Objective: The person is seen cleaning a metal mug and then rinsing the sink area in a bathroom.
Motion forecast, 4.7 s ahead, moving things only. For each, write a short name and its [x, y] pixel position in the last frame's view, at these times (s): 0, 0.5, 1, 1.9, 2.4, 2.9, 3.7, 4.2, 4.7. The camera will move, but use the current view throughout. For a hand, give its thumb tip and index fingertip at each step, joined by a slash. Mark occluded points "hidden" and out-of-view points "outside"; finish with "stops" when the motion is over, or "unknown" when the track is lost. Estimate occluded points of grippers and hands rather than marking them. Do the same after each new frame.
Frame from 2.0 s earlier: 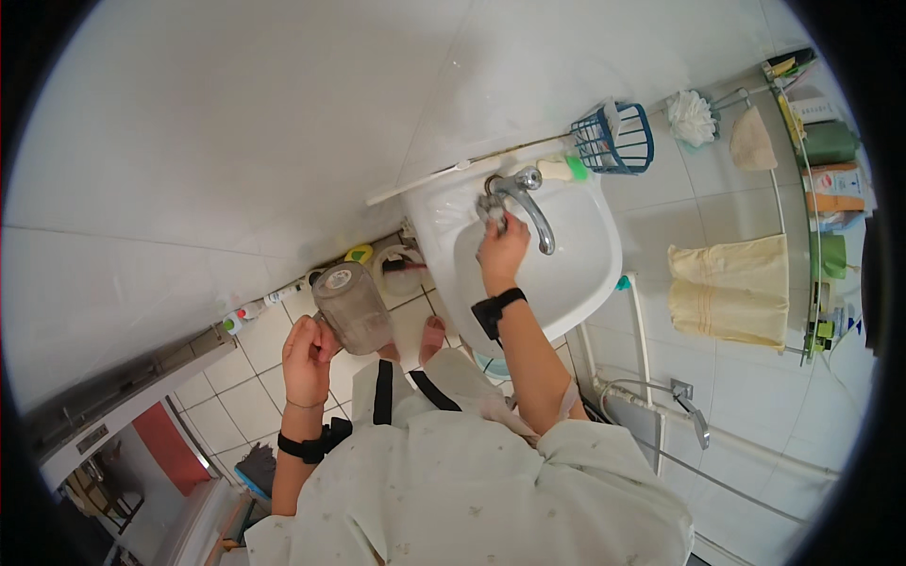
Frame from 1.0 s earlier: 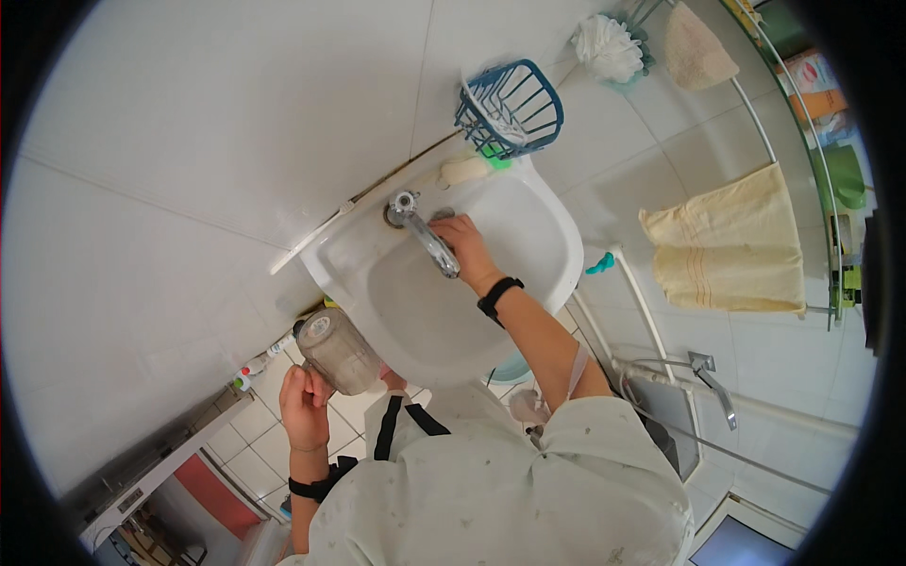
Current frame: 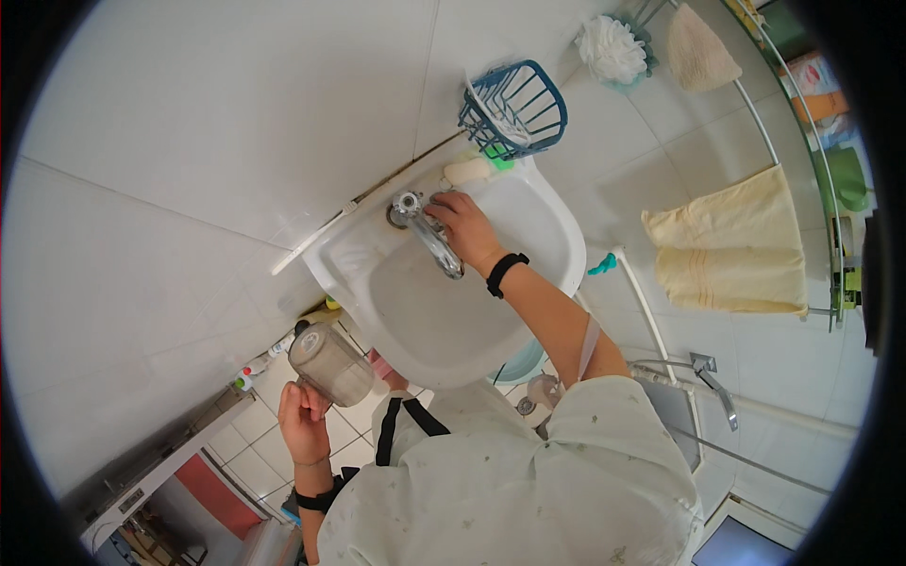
translucent gray mug: [331, 364] [335, 364] [337, 364] [333, 368] [333, 372] [329, 366] [327, 378] [334, 372] [324, 380]
gray cleaning cloth: [436, 207] [438, 202] [438, 202] [438, 202] [438, 202] [438, 202] [436, 197] [493, 171] [482, 162]
cream soap bar: [467, 170] [458, 173] [470, 165] [516, 121] stops
green soap bar: [498, 157] [498, 157] [498, 157] [502, 159] [498, 150] [560, 194] [496, 112] stops
right hand: [448, 223]/[430, 210] [472, 187]/[461, 166] [483, 180]/[480, 172] [512, 171]/[519, 163] [488, 149]/[492, 140] [551, 203]/[555, 190] [441, 211]/[423, 199] [501, 169]/[493, 156] [489, 154]/[493, 140]

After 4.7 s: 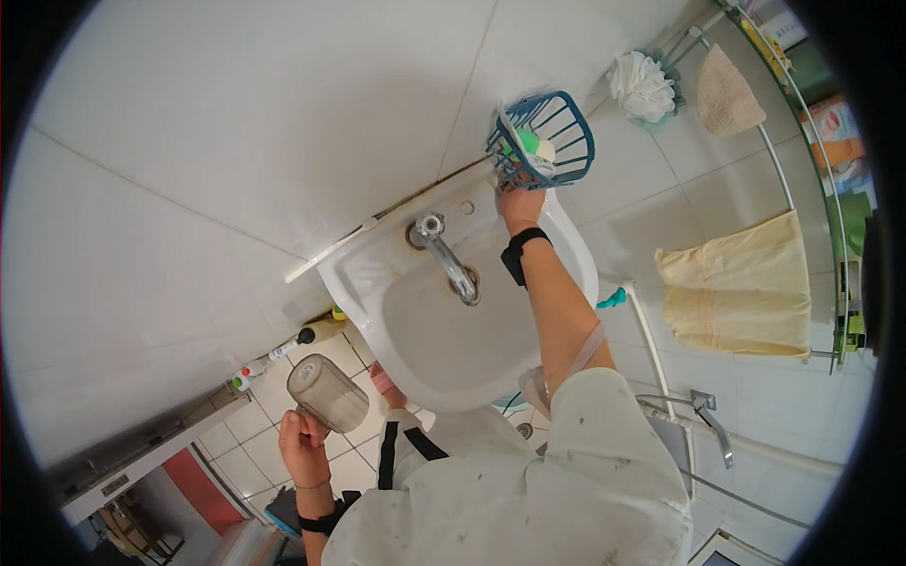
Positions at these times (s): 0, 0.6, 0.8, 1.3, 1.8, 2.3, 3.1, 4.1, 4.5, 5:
translucent gray mug: [328, 393] [340, 382] [331, 399] [308, 410] [325, 381] [316, 376] [322, 376] [320, 383] [311, 393] [304, 379]
gray cleaning cloth: [504, 188] [469, 197] [503, 201] [532, 205] [503, 210] [556, 235] [463, 246] [422, 283] [475, 247] [397, 317]
left hand: [289, 414]/[302, 432] [299, 400]/[310, 421] [292, 419]/[302, 438] [272, 432]/[284, 449] [281, 399]/[292, 419] [275, 394]/[284, 413] [278, 394]/[287, 414] [273, 403]/[286, 423] [270, 413]/[282, 431] [262, 397]/[273, 417]
right hand: [511, 181]/[516, 167] [474, 209]/[466, 196] [513, 185]/[510, 171] [535, 209]/[538, 195] [510, 211]/[508, 200] [562, 237]/[561, 224] [472, 248]/[480, 242] [438, 269]/[447, 268] [477, 251]/[490, 241] [404, 316]/[404, 298]

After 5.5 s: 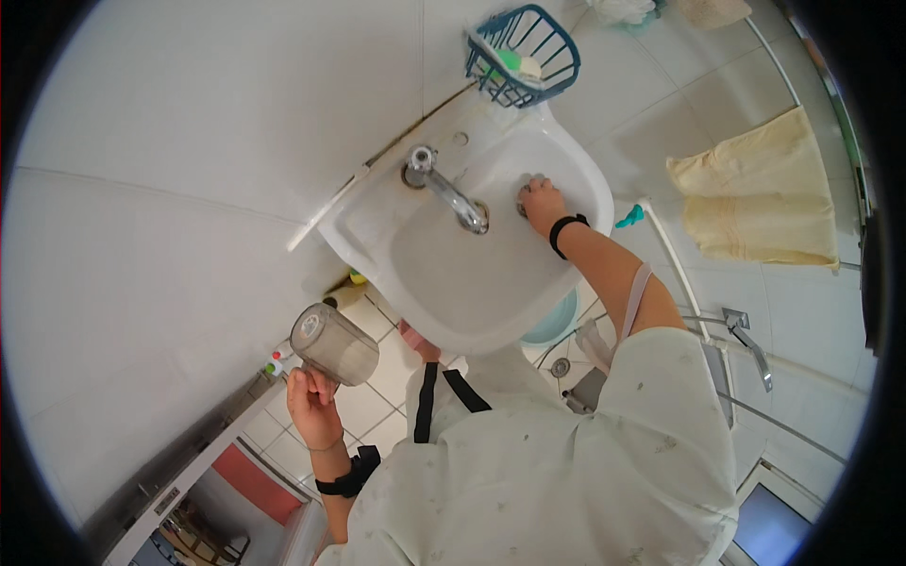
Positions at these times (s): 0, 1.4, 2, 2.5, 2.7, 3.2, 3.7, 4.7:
translucent gray mug: [335, 344] [327, 353] [332, 335] [338, 337] [341, 338] [337, 346] [321, 350] [289, 357]
gray cleaning cloth: [525, 201] [541, 159] [588, 198] [551, 141] [568, 152] [531, 147] [471, 209] [489, 257]
right hand: [526, 207]/[529, 200] [544, 173]/[539, 166] [598, 206]/[587, 194] [565, 143]/[562, 128] [575, 152]/[575, 138] [544, 155]/[536, 144] [472, 196]/[477, 188] [491, 262]/[491, 253]

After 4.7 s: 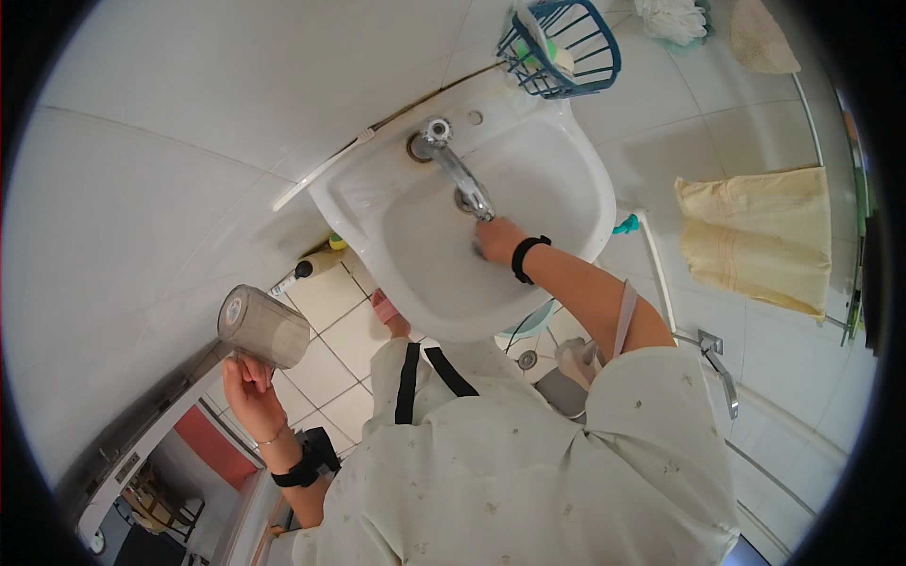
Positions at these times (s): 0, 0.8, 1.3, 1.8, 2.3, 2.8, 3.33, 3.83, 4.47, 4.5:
translucent gray mug: [263, 327] [274, 335] [273, 331] [276, 335] [276, 329] [284, 321] [260, 336] [233, 362] stops
gray cleaning cloth: [480, 243] [423, 199] [414, 206] [501, 154] [418, 223] [439, 306] [398, 261] [398, 165] [414, 169] [413, 175]
left hand: [227, 363]/[244, 381] [237, 367]/[252, 384] [234, 362]/[249, 380] [238, 364]/[253, 383] [237, 359]/[252, 376] [242, 350]/[256, 371] [223, 366]/[240, 385] [207, 392]/[226, 404] [215, 385]/[230, 400] [215, 385]/[230, 401]
right hand: [482, 249]/[483, 239] [432, 192]/[439, 185] [424, 198]/[431, 192] [506, 147]/[520, 146] [420, 220]/[426, 203] [447, 318]/[440, 295] [396, 271]/[400, 250] [407, 175]/[405, 156] [419, 179]/[424, 161] [419, 184]/[423, 166]

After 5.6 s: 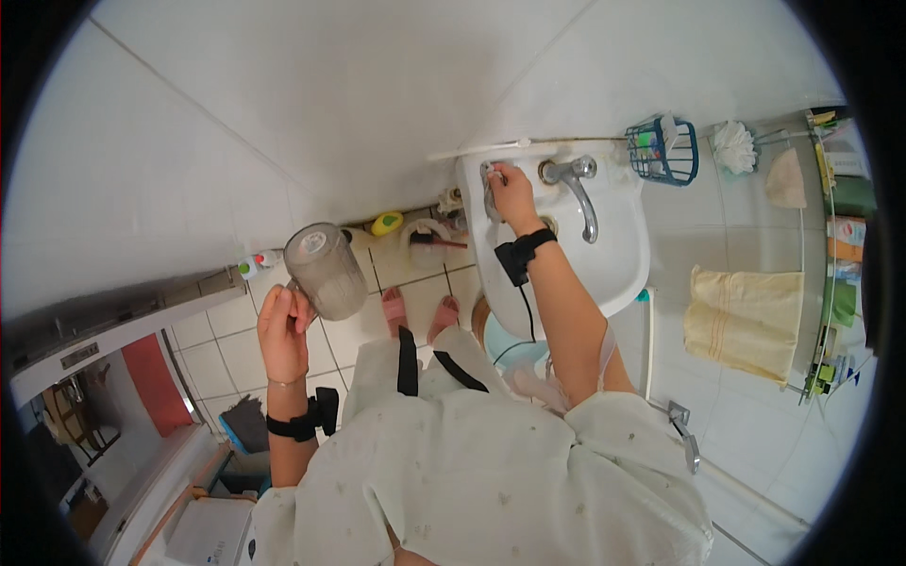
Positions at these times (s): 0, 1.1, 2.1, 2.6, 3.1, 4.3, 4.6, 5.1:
translucent gray mug: [326, 272] [342, 265] [343, 265] [321, 285] [324, 274] [370, 266] [394, 266] [406, 272]
gray cleaning cloth: [490, 188] [521, 191] [491, 176] [512, 179] [521, 192] [581, 167] [568, 164] [590, 185]
left hand: [283, 289]/[290, 316] [299, 282]/[302, 307] [300, 280]/[303, 305] [281, 302]/[286, 326] [283, 291]/[288, 314] [330, 279]/[332, 305] [355, 278]/[354, 304] [365, 284]/[368, 309]
right hand: [491, 177]/[492, 168] [523, 207]/[518, 194] [500, 186]/[493, 175] [517, 174]/[527, 165] [528, 190]/[535, 180] [572, 177]/[573, 169] [561, 180]/[561, 167] [602, 175]/[599, 167]

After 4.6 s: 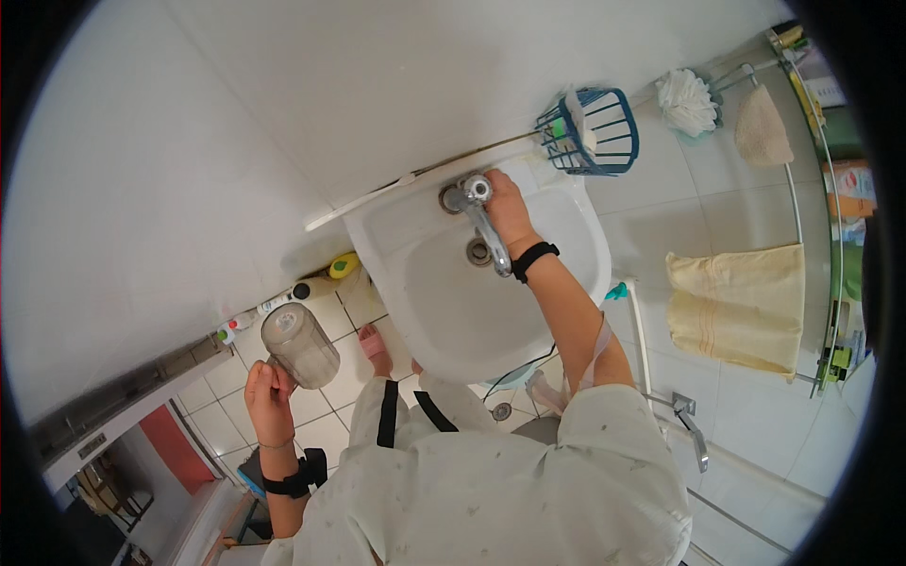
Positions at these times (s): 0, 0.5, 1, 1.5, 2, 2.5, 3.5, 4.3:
gray cleaning cloth: [488, 178] [529, 189] [523, 191] [533, 160] [507, 172] [479, 160] [531, 170] [555, 176]
left hand: [265, 366]/[272, 387] [273, 370]/[284, 390] [273, 374]/[283, 395] [273, 383]/[283, 403] [269, 377]/[277, 396] [275, 371]/[282, 392] [266, 380]/[276, 400] [267, 367]/[277, 388]
right hand: [483, 198]/[480, 184] [541, 175]/[537, 166] [543, 169]/[544, 163] [531, 166]/[547, 155] [498, 187]/[513, 169] [488, 192]/[479, 162] [534, 180]/[542, 168] [560, 187]/[564, 169]

